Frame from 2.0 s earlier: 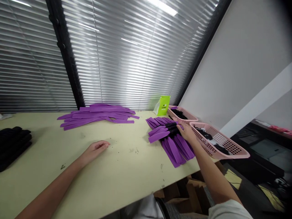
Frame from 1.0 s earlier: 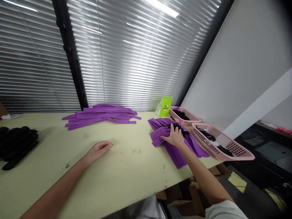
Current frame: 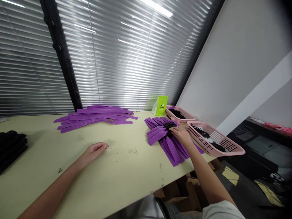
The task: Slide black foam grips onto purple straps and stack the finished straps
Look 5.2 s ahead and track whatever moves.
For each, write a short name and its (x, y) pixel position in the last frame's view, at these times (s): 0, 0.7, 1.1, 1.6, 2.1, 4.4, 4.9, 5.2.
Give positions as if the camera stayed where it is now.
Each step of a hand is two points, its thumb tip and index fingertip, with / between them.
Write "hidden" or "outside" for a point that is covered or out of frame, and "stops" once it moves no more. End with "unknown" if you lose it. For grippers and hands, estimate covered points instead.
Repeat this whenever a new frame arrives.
left hand: (108, 146)/(109, 148) (107, 146)/(109, 147) (105, 143)/(107, 145) (91, 138)/(90, 138) (95, 141)/(93, 139) (97, 144)/(96, 142) stops
right hand: (172, 132)/(169, 129) (174, 132)/(170, 128) (165, 133)/(161, 128) (120, 147)/(116, 144) unknown

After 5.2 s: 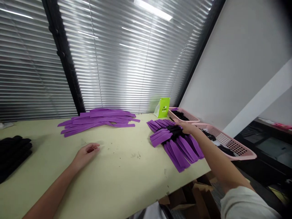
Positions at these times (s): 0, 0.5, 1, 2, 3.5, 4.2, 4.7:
purple strap: hidden hidden hidden (117, 125) (109, 139) (121, 146) (115, 147)
black foam grip: hidden hidden hidden hidden (72, 140) (48, 146) (111, 142)
left hand: (100, 148)/(99, 146) (100, 148)/(100, 146) (100, 148)/(100, 147) (83, 143)/(82, 140) (72, 140)/(73, 134) (58, 141)/(56, 136) (106, 155)/(113, 153)
right hand: (184, 131)/(175, 126) (140, 131)/(136, 126) (116, 125)/(117, 119) (117, 125)/(115, 119) (123, 142)/(118, 139) (127, 150)/(118, 146) (110, 145)/(110, 146)

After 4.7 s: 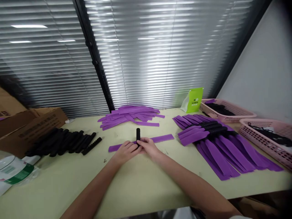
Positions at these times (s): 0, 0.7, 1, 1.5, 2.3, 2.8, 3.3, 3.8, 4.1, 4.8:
purple strap: (141, 143) (144, 144) (145, 144) (143, 144) (144, 143) (148, 177) (155, 185) (129, 150) (121, 144) (137, 142)
black foam grip: (138, 137) (141, 143) (136, 146) (162, 132) (167, 131) (144, 141) (130, 156) (135, 155) (151, 153) (147, 141)
left hand: (134, 149)/(140, 148) (131, 146)/(129, 136) (132, 147)/(129, 137) (131, 146)/(129, 136) (125, 143)/(123, 134) (133, 151)/(136, 143) (131, 146)/(129, 145) (100, 133)/(100, 131) (91, 133)/(86, 127) (108, 138)/(110, 134)
right hand: (137, 141)/(138, 141) (139, 146)/(139, 141) (138, 148)/(137, 146) (162, 135)/(162, 133) (170, 133)/(166, 131) (145, 142)/(143, 139) (134, 155)/(129, 153) (138, 154)/(134, 153) (154, 150)/(149, 151) (150, 141)/(148, 140)

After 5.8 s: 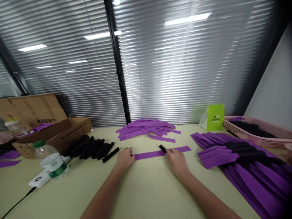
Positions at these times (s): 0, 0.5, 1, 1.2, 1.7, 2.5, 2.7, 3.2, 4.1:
purple strap: (157, 153) (163, 153) (164, 158) (166, 159) (169, 159) (168, 160) (168, 160) (170, 161) (171, 160)
black foam grip: (165, 150) (132, 147) (123, 146) (124, 146) (132, 149) (131, 150) (131, 150) (131, 151) (133, 152)
left hand: (132, 155)/(133, 153) (134, 145)/(136, 146) (126, 143)/(126, 142) (127, 143)/(127, 142) (134, 150)/(136, 145) (133, 151)/(137, 146) (133, 151)/(137, 146) (136, 153)/(139, 149) (140, 151)/(142, 149)
right hand: (169, 154)/(167, 150) (138, 152)/(134, 146) (134, 164)/(134, 159) (134, 162)/(134, 158) (142, 151)/(139, 146) (138, 155)/(137, 147) (138, 155)/(136, 148) (140, 153)/(137, 150) (142, 153)/(139, 151)

